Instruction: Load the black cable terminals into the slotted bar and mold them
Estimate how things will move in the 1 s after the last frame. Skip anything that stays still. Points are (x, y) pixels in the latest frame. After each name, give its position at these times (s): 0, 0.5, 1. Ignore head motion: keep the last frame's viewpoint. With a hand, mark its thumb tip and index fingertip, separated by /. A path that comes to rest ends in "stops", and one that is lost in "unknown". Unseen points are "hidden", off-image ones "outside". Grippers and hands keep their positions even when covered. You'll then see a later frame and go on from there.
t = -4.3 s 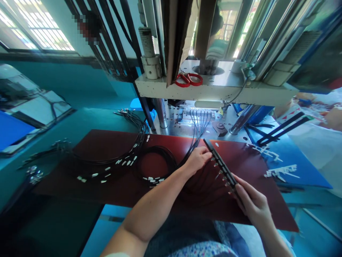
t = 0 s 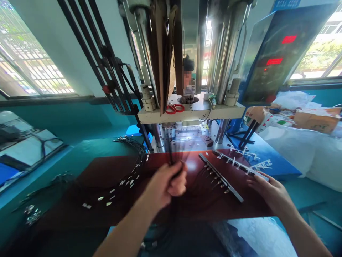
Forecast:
slotted metal bar with white plastic runner: (240, 166) (232, 165) (231, 167)
bundle of black cables with white tags: (174, 187) (128, 184) (100, 182)
right hand: (256, 178)/(256, 172) (242, 185)/(241, 183) (239, 175)/(238, 167)

